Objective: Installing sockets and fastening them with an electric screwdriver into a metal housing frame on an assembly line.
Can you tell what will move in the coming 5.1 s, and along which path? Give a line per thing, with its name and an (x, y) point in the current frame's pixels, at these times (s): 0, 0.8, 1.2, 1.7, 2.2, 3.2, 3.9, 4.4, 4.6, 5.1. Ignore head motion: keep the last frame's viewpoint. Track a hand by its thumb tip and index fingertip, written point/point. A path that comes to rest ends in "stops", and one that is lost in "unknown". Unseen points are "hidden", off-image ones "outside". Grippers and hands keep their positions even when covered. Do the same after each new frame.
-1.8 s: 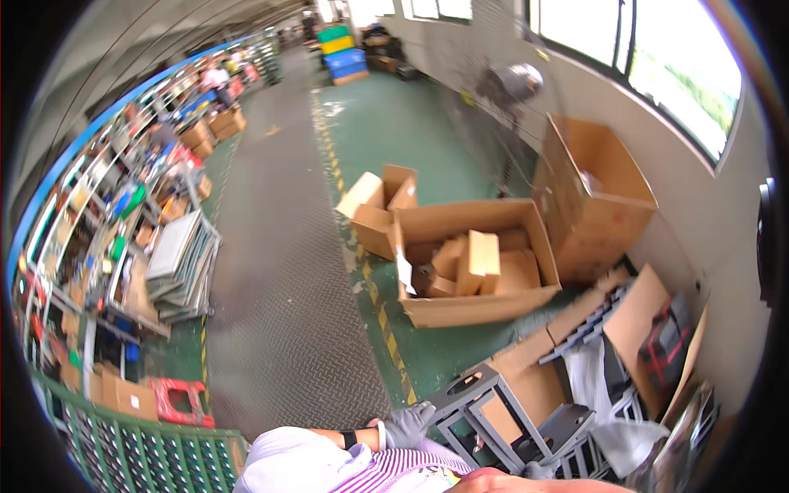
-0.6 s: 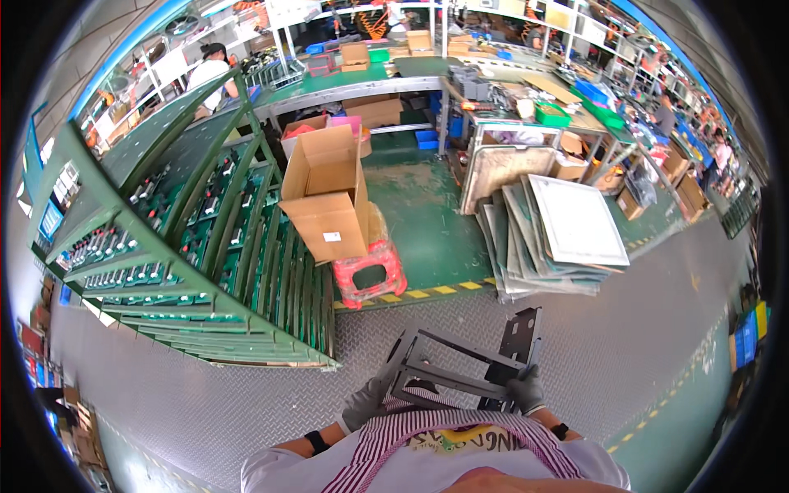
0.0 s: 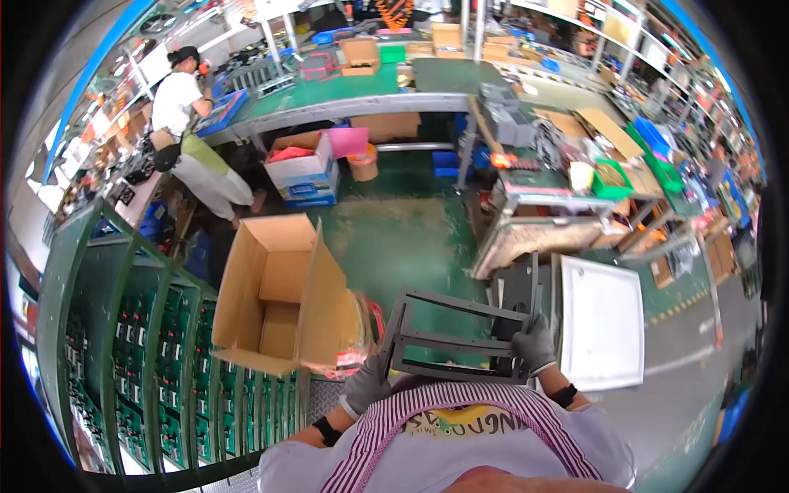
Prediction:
gray L-shaped metal housing: hidden hidden hidden hidden hidden (327, 67) (329, 84) (320, 80) stops
gray L-shaped metal housing: (466, 333) (382, 126) (340, 102) (322, 91) (338, 86) (347, 76) (346, 74) (349, 76) (353, 82) (342, 88)
gray L-shaped metal housing: hidden hidden hidden hidden hidden (343, 75) (342, 74) (346, 78) (346, 82) (323, 68)
left hand: (381, 376)/(377, 362) (345, 158)/(333, 154) (321, 125)/(308, 124) (322, 108)/(311, 111) (334, 97)/(330, 106) (314, 81)/(313, 81) (328, 107)/(328, 106) (334, 92)/(335, 95) (344, 89)/(339, 93) (305, 66)/(307, 62)
right hand: (517, 334)/(530, 322) (419, 115)/(426, 112) (365, 84)/(368, 80) (338, 78)/(338, 76) (331, 81)/(325, 75) (338, 87)/(336, 84) (341, 81)/(339, 74) (352, 79)/(355, 69) (357, 82)/(366, 76) (366, 81)/(374, 76)

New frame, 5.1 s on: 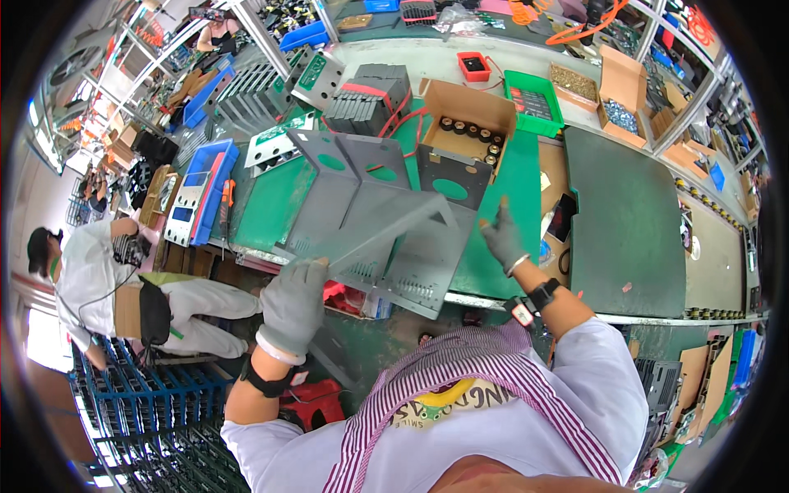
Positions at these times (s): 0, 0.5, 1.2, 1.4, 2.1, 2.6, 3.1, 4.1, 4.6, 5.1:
gray L-shaped metal housing: (320, 207) (320, 207) (323, 216) (318, 216) (307, 223) stops
gray L-shaped metal housing: (376, 240) (412, 288) (486, 257) (482, 250) (473, 234) stops
left hand: (318, 282)/(322, 261) (382, 251)/(380, 217) (350, 293)/(335, 270) (347, 292)/(331, 274) (451, 324)/(442, 302) (457, 319)/(440, 305) stops
right hand: (482, 225)/(500, 201) (512, 264)/(510, 247) (511, 271)/(523, 260) (507, 261)/(517, 248) (486, 166)/(475, 153) (495, 177)/(476, 160) (483, 173)/(467, 157) (473, 173)/(455, 161) (470, 166)/(460, 146) (471, 167)/(467, 154)

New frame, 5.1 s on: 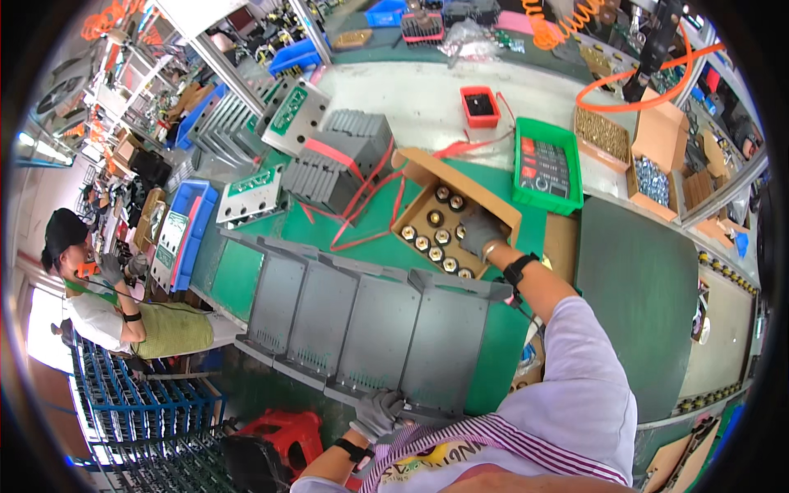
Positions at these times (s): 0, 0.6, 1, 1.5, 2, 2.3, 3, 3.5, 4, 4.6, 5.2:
round black and brass socket: hidden (496, 237) (456, 363) (441, 356) stops
round black and brass socket: hidden hidden hidden hidden hidden hidden hidden hidden hidden (498, 234) (404, 347)
right hand: (464, 245)/(462, 225) (500, 253)/(500, 234) (462, 371)/(458, 348) (378, 355)/(378, 344) (531, 275)/(522, 265) (463, 224)/(468, 194) (444, 238)/(434, 209) (458, 238)/(435, 233) (466, 243)/(449, 226) (486, 226)/(481, 210) (414, 355)/(400, 331)

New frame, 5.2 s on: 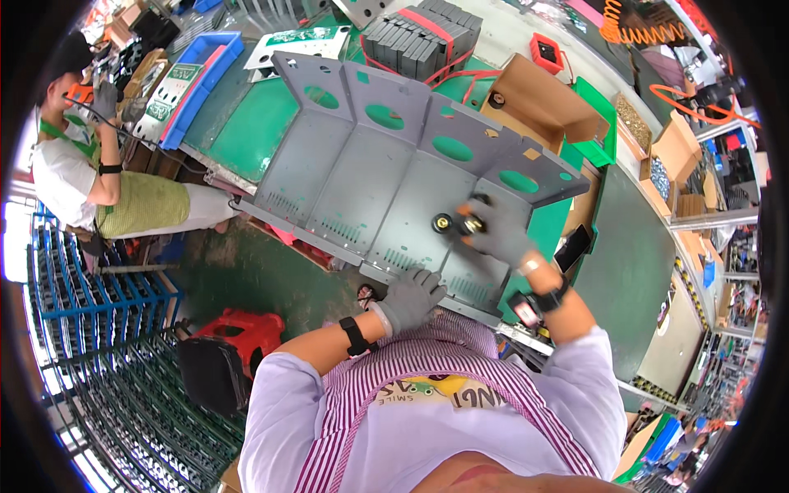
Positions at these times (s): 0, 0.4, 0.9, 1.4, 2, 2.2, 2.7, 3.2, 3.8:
round black and brass socket: (469, 226) (435, 192) stops
round black and brass socket: hidden hidden hidden hidden (521, 162) (533, 153) (487, 227) (298, 165) (281, 163)
left hand: (439, 312)/(439, 290) (387, 283)/(389, 260) (368, 275)/(370, 262) (357, 275)/(355, 268) (360, 272)/(360, 265) (362, 274)/(363, 267) (363, 277)/(359, 247) (323, 238)/(315, 220) (279, 182)/(270, 164)
right hand: (472, 238)/(463, 209) (439, 197)/(429, 179) (474, 205)/(466, 183) (530, 164)/(519, 151) (526, 176)/(517, 159) (535, 164)/(532, 145) (497, 244)/(486, 219) (305, 167)/(294, 161) (297, 148)/(281, 161)

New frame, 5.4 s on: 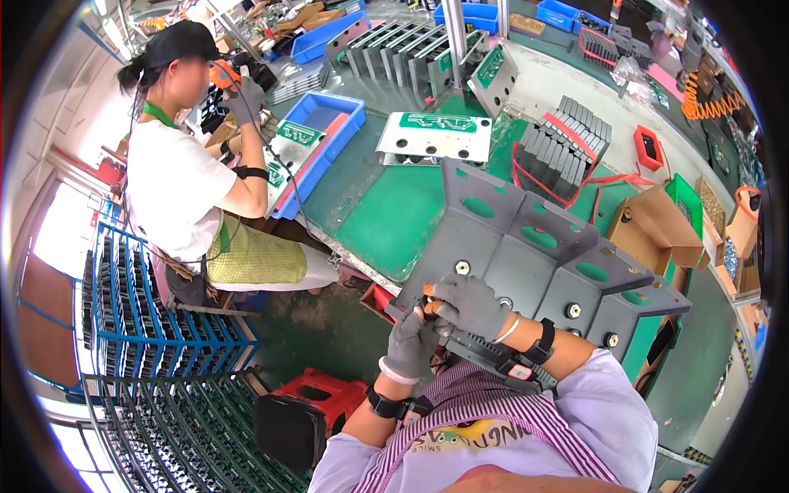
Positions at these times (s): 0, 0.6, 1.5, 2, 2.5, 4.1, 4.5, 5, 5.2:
round black and brass socket: (429, 306) (402, 319) (395, 303) (395, 302) (395, 303) (405, 290) hidden hidden hidden
left hand: (422, 309)/(439, 297) (398, 323)/(406, 312) (402, 320)/(399, 313) (403, 319)/(399, 317) (389, 312)/(397, 316) (394, 306)/(403, 310) (399, 297)/(405, 299) (410, 304)/(401, 298) (429, 308)/(410, 288)
right hand: (439, 311)/(434, 292) (422, 319)/(415, 301) (407, 305)/(401, 298) (404, 308)/(398, 303) (400, 303)/(397, 296) (403, 287)/(414, 296) (409, 290)/(415, 292) (414, 279)/(413, 272) (424, 311)/(414, 283)

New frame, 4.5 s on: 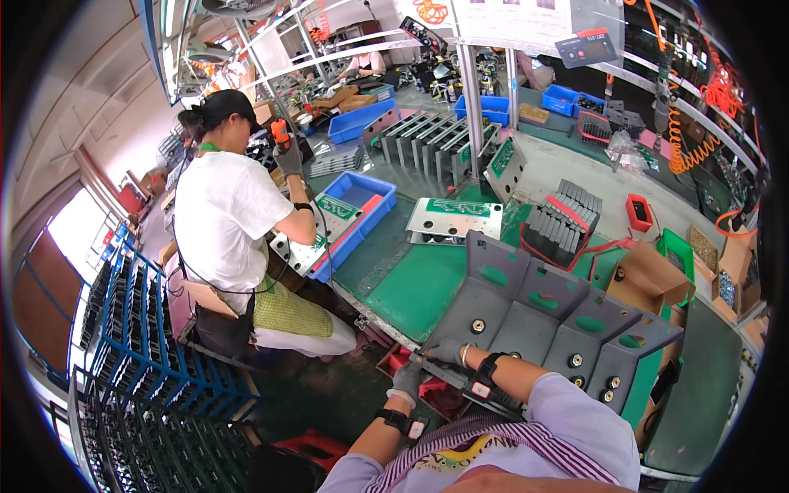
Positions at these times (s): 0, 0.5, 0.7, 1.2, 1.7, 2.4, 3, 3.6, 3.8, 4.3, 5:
round black and brass socket: (477, 325) (477, 325) (477, 325) (477, 325) (477, 325) (477, 325) (477, 325) (475, 323) (478, 328) (498, 327) (457, 345)
left hand: (418, 358)/(423, 360) (428, 365)/(420, 360) (447, 362)/(432, 345) (456, 386)/(459, 377) (452, 386)/(452, 368) (456, 385)/(458, 371) (465, 391)/(467, 375) (450, 400)/(443, 389) (446, 382)/(443, 375) (492, 342)/(489, 330) (442, 338)/(459, 334)
right hand: (427, 353)/(432, 356) (434, 341)/(432, 336) (447, 356)/(437, 338) (447, 414)/(432, 374) (439, 405)/(429, 366) (471, 397)/(468, 384) (463, 381)/(462, 357) (481, 333)/(472, 320) (482, 329)/(475, 323) (504, 331)/(496, 319) (455, 346)/(457, 332)

